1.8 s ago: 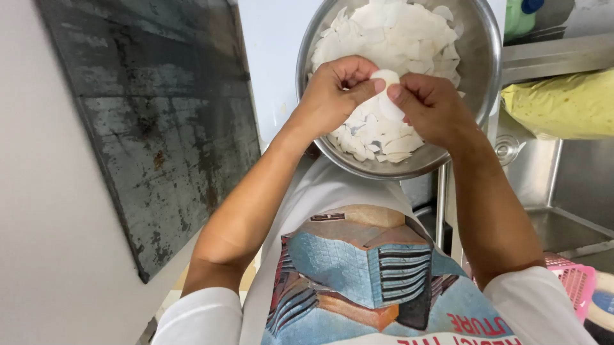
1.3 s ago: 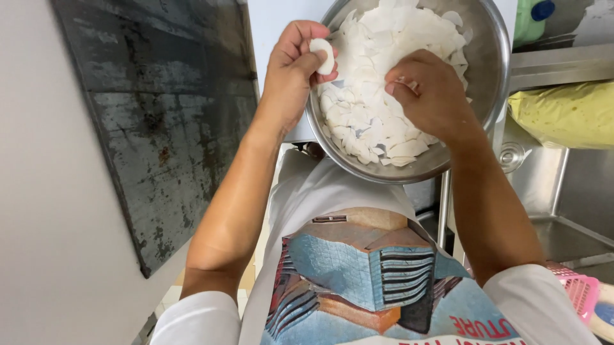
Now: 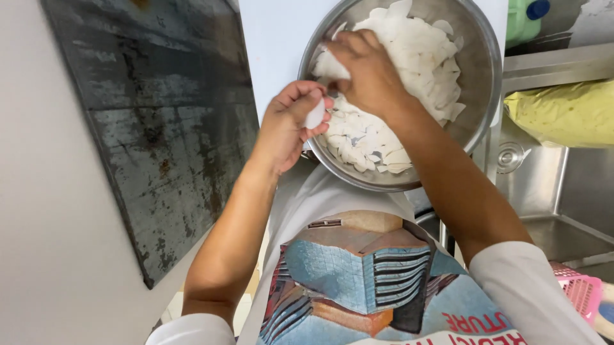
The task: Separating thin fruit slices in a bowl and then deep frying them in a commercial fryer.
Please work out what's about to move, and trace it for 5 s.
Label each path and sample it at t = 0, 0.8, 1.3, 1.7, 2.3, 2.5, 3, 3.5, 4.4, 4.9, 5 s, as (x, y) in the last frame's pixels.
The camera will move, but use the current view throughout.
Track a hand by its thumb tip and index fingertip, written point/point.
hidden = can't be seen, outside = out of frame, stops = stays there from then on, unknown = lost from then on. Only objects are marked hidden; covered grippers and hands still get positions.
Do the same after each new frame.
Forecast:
small stack of white fruit slices: (315, 113) (300, 92) (304, 94) (305, 95) (305, 95) (307, 95) (333, 87) (334, 84) (343, 80) stops
heap of thin white fruit slices: (389, 91) (389, 91) (389, 91) (382, 89) (382, 102) stops
left hand: (319, 91)/(323, 93) (310, 85)/(310, 72) (313, 90)/(315, 75) (315, 91)/(316, 78) (315, 90)/(316, 77) (317, 91)/(318, 78) (347, 87)/(350, 75) (346, 89)/(351, 73) (361, 80)/(365, 75) (362, 83)/(368, 74) (361, 84)/(367, 70)
right hand: (336, 83)/(324, 40) (420, 72)/(422, 55) (377, 113)/(373, 96) (389, 69)/(412, 19) (437, 66)/(435, 66) (433, 81)/(436, 67) (395, 66)/(393, 51) (392, 81)/(389, 86) (412, 106)/(414, 99) (413, 107)/(418, 93) (409, 109)/(412, 100)

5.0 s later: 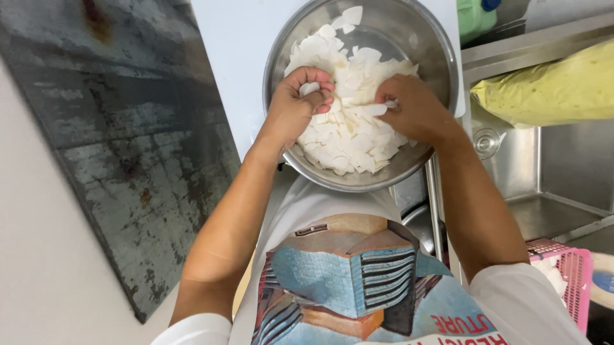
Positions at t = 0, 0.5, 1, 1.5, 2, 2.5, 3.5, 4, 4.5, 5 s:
left hand: (326, 92)/(329, 78) (325, 94)/(329, 81) (325, 92)/(328, 78) (324, 77)/(329, 77) (317, 78)/(318, 71) (306, 56)/(331, 70) (321, 83)/(322, 78) (319, 67)/(328, 77) (316, 69)/(320, 78) (312, 67)/(317, 75)
right hand: (376, 111)/(379, 101) (371, 124)/(374, 115) (387, 76)/(390, 68) (370, 84)/(372, 83) (346, 87)/(340, 57) (344, 67)/(338, 57) (369, 75)/(375, 81) (363, 67)/(360, 55) (385, 59)/(379, 65) (350, 59)/(347, 54)

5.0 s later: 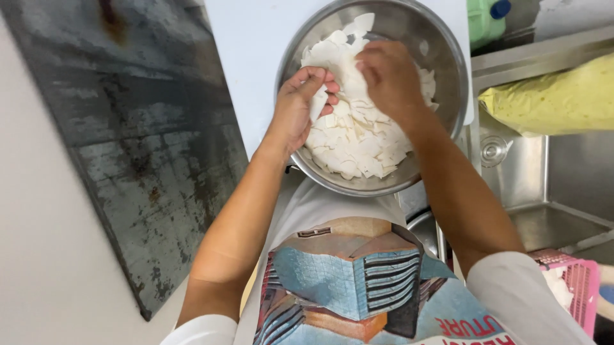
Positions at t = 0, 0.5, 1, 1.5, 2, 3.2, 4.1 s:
left hand: (324, 72)/(328, 80) (321, 68)/(326, 74) (325, 85)/(333, 76) (313, 57)/(341, 73) (326, 74)/(335, 77) (327, 73)/(335, 77) (332, 73)/(340, 81)
right hand: (360, 64)/(357, 59) (365, 96)/(357, 77) (366, 92)/(359, 73) (354, 82)/(347, 84) (381, 103)/(380, 77) (371, 148)/(370, 120) (368, 93)/(362, 100)

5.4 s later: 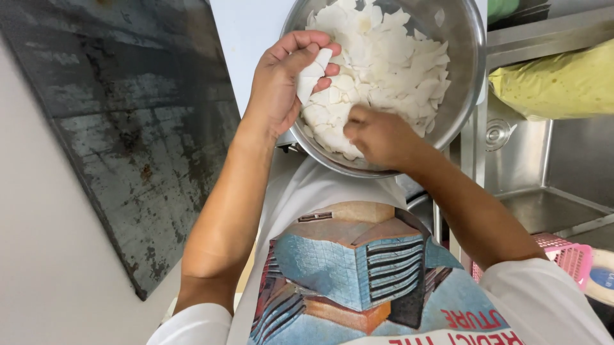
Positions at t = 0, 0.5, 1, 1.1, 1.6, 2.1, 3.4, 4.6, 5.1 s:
small stack of white fruit slices: (312, 76) (313, 75) (325, 83) (336, 89) (320, 81) (334, 80) (321, 83) (335, 76) (333, 85)
left hand: (317, 46)/(328, 42) (317, 46)/(327, 43) (332, 50)/(342, 55) (332, 39)/(358, 58) (327, 52)/(335, 48) (344, 49)/(351, 49) (327, 51)/(336, 49) (324, 41)/(349, 51) (328, 47)/(351, 59)
right hand: (355, 139)/(358, 140) (355, 116)/(341, 119) (367, 94)/(369, 86) (354, 96)/(341, 63) (347, 139)/(347, 133) (390, 74)/(394, 51) (417, 60)/(411, 51) (367, 77)/(368, 48) (427, 68)/(429, 58)

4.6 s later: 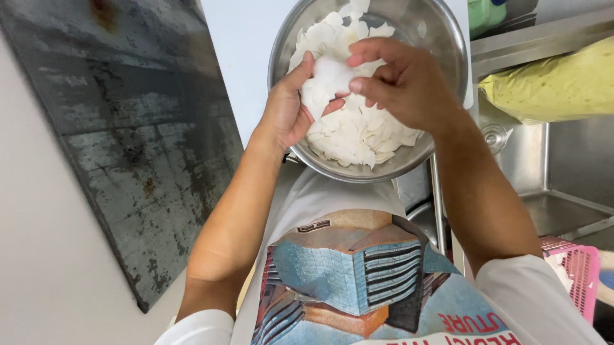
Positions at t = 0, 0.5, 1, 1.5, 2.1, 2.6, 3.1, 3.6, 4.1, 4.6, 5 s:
small stack of white fruit slices: (323, 86) (321, 94) (327, 103) (327, 102) (320, 98) (302, 89) (304, 89) (319, 92) (318, 92) (329, 98) (326, 99)
left hand: (310, 54)/(335, 63) (314, 59)/(337, 70) (328, 67)/(343, 80) (337, 76)/(344, 77) (328, 74)/(337, 69) (306, 64)/(314, 58) (308, 63)/(318, 60) (319, 62)/(329, 64) (318, 62)/(326, 62) (322, 61)/(340, 68) (328, 73)/(335, 72)
right hand: (352, 85)/(351, 59) (412, 76)/(414, 66) (370, 44)/(379, 28) (392, 112)/(409, 72) (381, 75)/(375, 77) (411, 75)/(411, 51) (358, 95)/(358, 95) (374, 71)/(376, 51) (360, 90)/(361, 66) (372, 50)/(368, 46) (404, 56)/(400, 41)

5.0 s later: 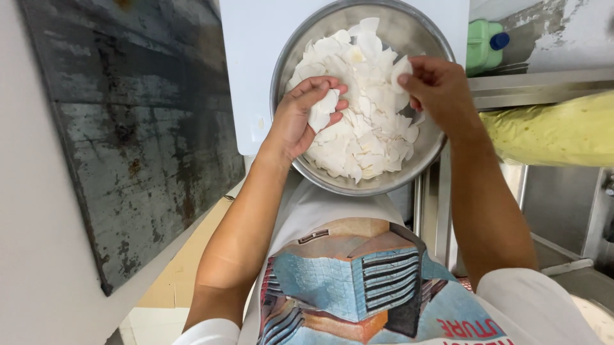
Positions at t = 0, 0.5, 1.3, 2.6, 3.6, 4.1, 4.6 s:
small stack of white fruit slices: (323, 109) (324, 107) (343, 116) hidden hidden hidden hidden
left hand: (329, 85)/(335, 85) (332, 83)/(337, 82) (353, 99)/(356, 92) (470, 242)/(475, 235) (320, 118)/(329, 110) (315, 107)/(325, 101) (326, 154)/(334, 141)
right hand: (402, 81)/(400, 67) (417, 80)/(417, 75) (390, 99)/(386, 99) unknown

